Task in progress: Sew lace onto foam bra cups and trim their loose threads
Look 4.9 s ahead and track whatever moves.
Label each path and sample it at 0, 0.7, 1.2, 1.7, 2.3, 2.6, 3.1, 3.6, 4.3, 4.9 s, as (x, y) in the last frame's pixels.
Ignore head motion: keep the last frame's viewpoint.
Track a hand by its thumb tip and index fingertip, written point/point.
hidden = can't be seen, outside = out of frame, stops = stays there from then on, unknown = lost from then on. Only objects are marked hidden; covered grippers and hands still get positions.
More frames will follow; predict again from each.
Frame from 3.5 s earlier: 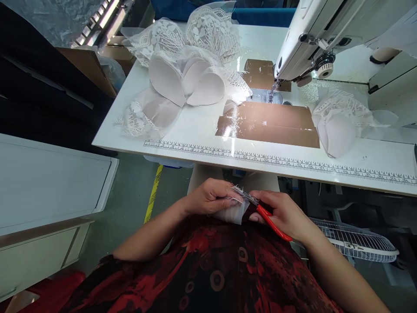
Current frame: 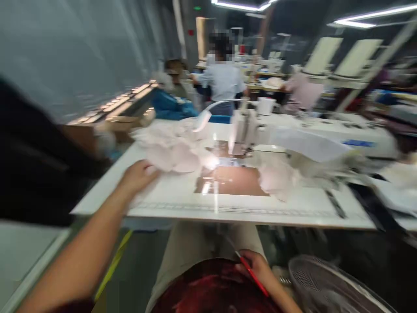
red-handled scissors: (248, 267) (242, 264) (239, 262) (252, 272) (230, 262) (227, 261) (226, 262) (226, 261) (239, 256) (249, 270)
pair of lace foam bra cups: (173, 158) (149, 152) (125, 194) (211, 223) (217, 231) (214, 235) (213, 235) (214, 235) (233, 219) (201, 260)
left hand: (165, 168)/(162, 167) (140, 124)/(144, 128) (137, 155)/(147, 152) (210, 212)/(206, 214) (205, 243)/(201, 252) (200, 245)/(198, 253) (202, 249)/(198, 257) (203, 248)/(200, 256) (217, 241)/(222, 242) (210, 248)/(217, 249)

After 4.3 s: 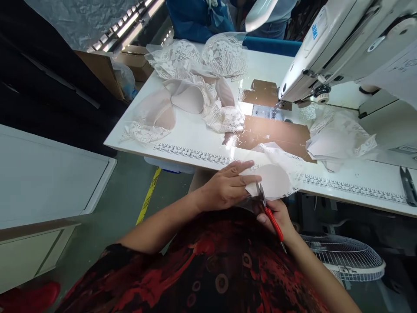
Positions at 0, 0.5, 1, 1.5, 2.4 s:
red-handled scissors: (268, 213) (278, 227) (269, 223) (261, 216) (267, 213)
pair of lace foam bra cups: (266, 178) (241, 207) (233, 206) (234, 209) (242, 208)
left hand: (247, 195)/(252, 197) (243, 202)/(251, 204) (236, 198)/(246, 199) (238, 203)/(247, 205) (241, 203)/(247, 199)
right hand: (257, 216)/(255, 215) (263, 229)/(257, 210) (257, 227)/(252, 214) (249, 224)/(244, 202) (254, 215)/(251, 206)

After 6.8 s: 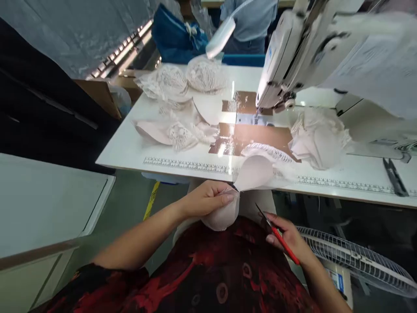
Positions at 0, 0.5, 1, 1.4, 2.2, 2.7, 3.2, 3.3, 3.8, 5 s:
red-handled scissors: (277, 234) (252, 222) (248, 223) (249, 221) (269, 237) (265, 234) (262, 233) (259, 232) (256, 231) hidden
pair of lace foam bra cups: (241, 185) (238, 190) (236, 193) (236, 192) (252, 177) (219, 221) (214, 224) (213, 225) (214, 225) (377, 218)
left hand: (237, 198)/(233, 205) (226, 201)/(230, 206) (226, 204)/(223, 214) (228, 203)/(221, 215) (232, 200)/(237, 199) (230, 216)/(239, 216) (224, 218)/(235, 219) (226, 221)/(236, 222) (226, 224)/(237, 225) (388, 224)/outside
right hand: (263, 236)/(256, 216) (240, 228)/(234, 205) (237, 228)/(231, 206) (238, 223)/(235, 209) (255, 241)/(249, 225) (252, 238)/(246, 221) (251, 239)/(245, 223) (246, 239)/(241, 224) (243, 237)/(243, 229) (252, 220)/(249, 214)

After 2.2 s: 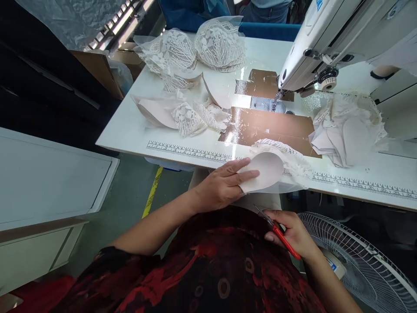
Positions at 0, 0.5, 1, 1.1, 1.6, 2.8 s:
red-handled scissors: (278, 233) (277, 231) (272, 229) (268, 228) (265, 227) hidden
pair of lace foam bra cups: (267, 170) (229, 215) (223, 217) (222, 218) (223, 218) outside
left hand: (244, 193)/(249, 193) (242, 211)/(252, 212) (234, 212)/(246, 213) (236, 215)/(247, 217) (236, 218)/(247, 219) outside
right hand: (263, 236)/(257, 219) (262, 234)/(255, 215) (259, 234)/(253, 216) (255, 234)/(249, 217) (252, 231)/(251, 223) (259, 214)/(256, 207)

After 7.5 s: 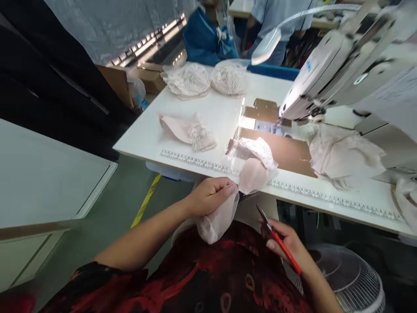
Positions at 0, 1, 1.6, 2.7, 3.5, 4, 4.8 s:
red-handled scissors: (278, 239) (245, 226) (246, 224) (275, 240) (278, 234) (266, 237) (264, 235)
pair of lace foam bra cups: (237, 187) (230, 193) (232, 192) (237, 208) (233, 217) (232, 220) (234, 220)
left hand: (237, 187)/(235, 196) (223, 204)/(221, 209) (225, 204)/(224, 208) (241, 234)/(249, 239) (238, 214)/(243, 217) (238, 217)/(243, 220) (240, 220)/(245, 223)
right hand: (264, 242)/(256, 222) (233, 233)/(229, 210) (235, 226)/(234, 216) (260, 237)/(248, 213) (264, 238)/(259, 212) (254, 243)/(249, 224) (252, 237)/(251, 229)

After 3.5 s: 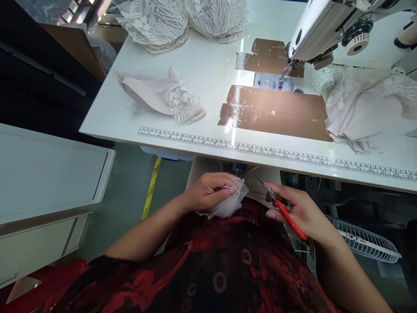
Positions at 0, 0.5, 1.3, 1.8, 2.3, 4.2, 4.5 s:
red-handled scissors: (281, 207) (267, 211) (265, 209) (269, 201) (277, 206) hidden (260, 198)
pair of lace foam bra cups: (227, 199) (226, 202) (228, 203) (240, 210) hidden hidden hidden
pair of lace foam bra cups: (162, 96) (162, 96) (162, 96) (162, 96) (162, 96) (196, 111) hidden
left hand: (235, 192)/(242, 194) (235, 195)/(242, 198) (238, 198)/(244, 199) (241, 210)/(246, 196) unknown
right hand: (265, 212)/(260, 186) (255, 218)/(249, 199) (253, 212)/(251, 204) (256, 201)/(253, 198) (262, 199)/(259, 197) unknown

